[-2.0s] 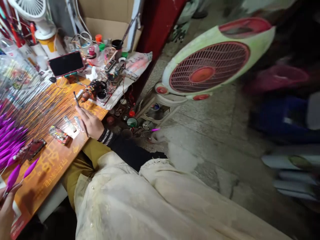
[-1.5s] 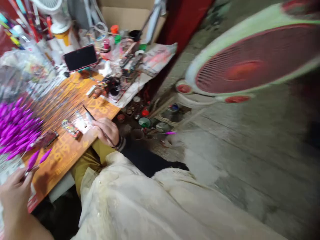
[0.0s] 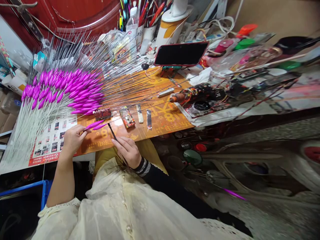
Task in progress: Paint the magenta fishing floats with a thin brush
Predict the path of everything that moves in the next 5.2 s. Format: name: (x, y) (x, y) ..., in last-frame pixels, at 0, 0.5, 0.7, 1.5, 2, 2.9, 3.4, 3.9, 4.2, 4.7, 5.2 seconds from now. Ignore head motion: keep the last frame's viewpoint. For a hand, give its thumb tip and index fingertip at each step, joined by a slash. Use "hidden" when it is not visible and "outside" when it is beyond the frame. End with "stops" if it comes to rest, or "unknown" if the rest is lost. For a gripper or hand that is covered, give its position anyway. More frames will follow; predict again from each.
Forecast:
thin dark paintbrush: (114, 134) (114, 133) (114, 134) (114, 139) (115, 139) (161, 101) (166, 100) (166, 99) (158, 118) (113, 134) (113, 134)
small bunch of magenta fishing floats: (96, 125) (96, 125) (96, 125) (49, 107) (54, 112) (82, 124) (85, 123) (88, 124) (90, 124) (91, 126) (92, 126)
left hand: (88, 130)/(89, 131) (88, 130)/(90, 131) (88, 129)/(90, 132) (50, 113)/(50, 114) (52, 119)/(52, 117) (76, 129)/(76, 128) (78, 128)/(79, 128) unknown
right hand: (119, 147)/(111, 140) (119, 147)/(113, 139) (120, 148)/(113, 141) (121, 152)/(115, 147) (123, 151)/(116, 146) (155, 114)/(156, 99) (158, 112)/(161, 96) (158, 112)/(162, 95) (155, 131)/(154, 118) (120, 148)/(112, 141) (119, 146)/(111, 140)

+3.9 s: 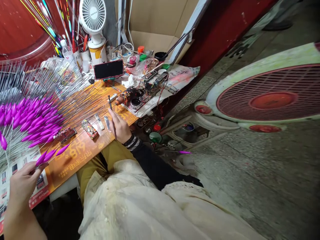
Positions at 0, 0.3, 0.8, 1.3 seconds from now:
thin dark paintbrush: (111, 110) (111, 127) (82, 155) (82, 155)
right hand: (111, 121)/(107, 108) (114, 138)/(108, 128) (93, 165)/(82, 163) (93, 164)/(81, 162)

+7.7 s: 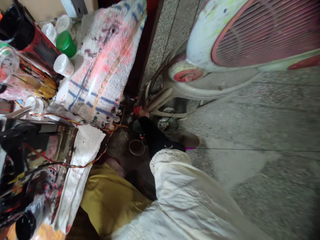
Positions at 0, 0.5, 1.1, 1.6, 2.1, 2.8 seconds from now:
orange paint cup: (138, 111) (143, 121) outside outside hidden outside
right hand: (130, 107)/(132, 102) (140, 122)/(146, 113) (133, 239)/outside unknown

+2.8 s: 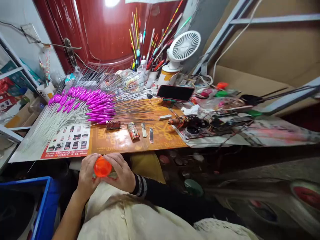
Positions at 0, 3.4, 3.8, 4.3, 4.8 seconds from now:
orange paint cup: (102, 167) (65, 145) (61, 149) (49, 181) (56, 172)
small clear plastic cup: hidden (62, 81) (67, 117) (74, 177) (72, 173)
left hand: (104, 176)/(98, 156) (70, 146)/(60, 140) (66, 150)/(54, 144) (51, 185)/(46, 171) (55, 178)/(56, 162)
right hand: (100, 179)/(103, 157) (64, 86)/(59, 72) (67, 126)/(61, 109) (72, 191)/(66, 169) (71, 188)/(65, 166)

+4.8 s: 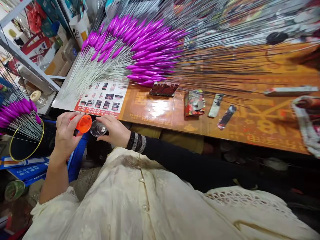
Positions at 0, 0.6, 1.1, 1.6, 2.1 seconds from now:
orange paint cup: (83, 123) (87, 122) (89, 123) (92, 124) (96, 127)
small clear plastic cup: (98, 128) (101, 128) (101, 129) (103, 130) (108, 133)
left hand: (83, 128)/(84, 114) (87, 127)/(87, 113) (88, 127)/(89, 113) (91, 128)/(92, 114) (96, 132)/(94, 118)
right hand: (96, 139)/(93, 120) (98, 140)/(94, 120) (99, 140)/(95, 122) (101, 141)/(98, 122) (106, 142)/(103, 125)

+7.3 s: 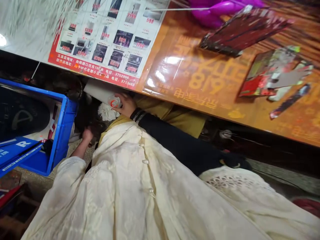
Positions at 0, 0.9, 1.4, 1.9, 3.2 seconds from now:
right hand: (111, 108)/(113, 95) (112, 110)/(115, 97) (111, 111)/(113, 98) (110, 113)/(109, 99) (110, 113)/(106, 101)

